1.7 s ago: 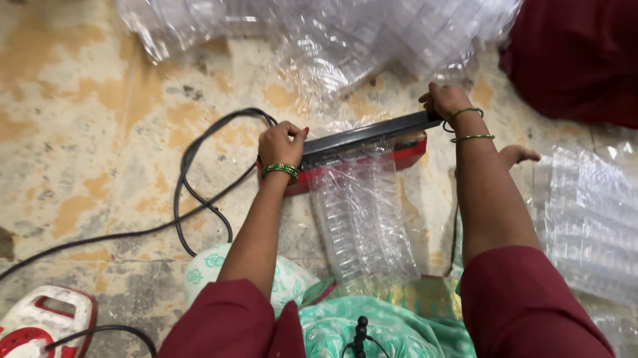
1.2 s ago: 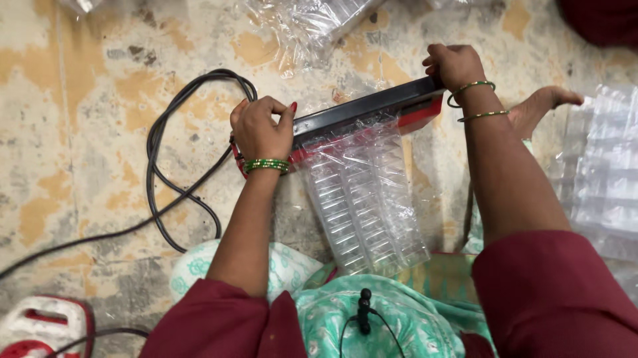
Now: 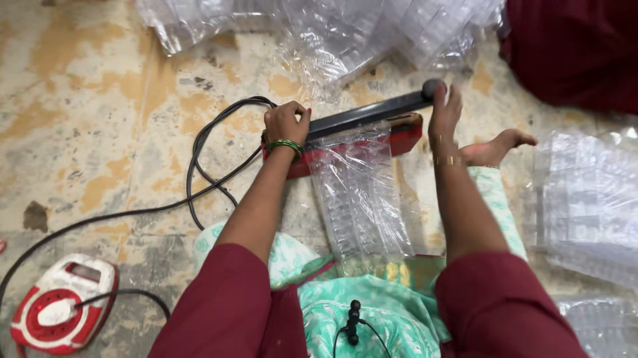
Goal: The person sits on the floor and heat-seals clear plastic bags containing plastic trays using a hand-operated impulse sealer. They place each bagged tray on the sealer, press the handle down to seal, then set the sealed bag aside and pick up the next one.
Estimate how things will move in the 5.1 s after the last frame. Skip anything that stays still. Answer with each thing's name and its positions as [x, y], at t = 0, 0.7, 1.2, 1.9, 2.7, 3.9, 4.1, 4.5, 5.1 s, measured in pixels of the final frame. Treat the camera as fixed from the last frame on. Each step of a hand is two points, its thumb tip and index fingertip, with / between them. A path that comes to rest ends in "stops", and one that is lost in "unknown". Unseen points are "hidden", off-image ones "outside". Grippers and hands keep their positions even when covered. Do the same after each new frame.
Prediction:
clear bag of plastic trays: [359, 204] [385, 189] outside hidden hidden hidden hidden hidden hidden
clear bag of plastic trays: hidden hidden hidden hidden [615, 274] outside [601, 145] [387, 175] [393, 202]
left hand: [310, 108]/[302, 106] [371, 213]/[358, 193] [361, 169]/[363, 145] [386, 205]/[393, 182] [338, 231]/[343, 219] [362, 212]/[361, 193] [421, 148]/[421, 105] [382, 90]/[376, 60] [385, 188]/[378, 181]
right hand: [437, 80]/[450, 77] [414, 249]/[414, 219] [481, 128]/[494, 85] unknown

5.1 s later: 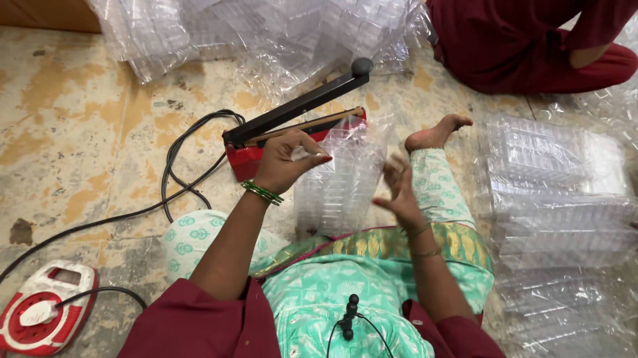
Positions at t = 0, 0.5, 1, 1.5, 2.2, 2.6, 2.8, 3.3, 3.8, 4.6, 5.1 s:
clear bag of plastic trays: [341, 179] [339, 196] [347, 191] [351, 193] [357, 177] [396, 168] [385, 173] [341, 196] [319, 192] [331, 200] [330, 207]
left hand: [327, 162]/[321, 157] [346, 197]/[335, 185] [312, 162]/[302, 156] [328, 201]/[318, 130] [377, 119]/[367, 116] [395, 69]/[382, 67] [385, 80]/[375, 83] [310, 107]/[295, 109] [271, 111]/[264, 116] [275, 122]/[268, 130] [277, 132]/[271, 137]
right hand: [369, 202]/[391, 157] [371, 174]/[366, 154] [434, 161]/[444, 156] [429, 174]/[440, 170] [352, 205]/[356, 189] [416, 187]/[407, 174] [411, 193]/[404, 184] [372, 200]/[366, 188] [343, 189]/[340, 189] [362, 53]/[373, 72] [362, 83]/[371, 105]

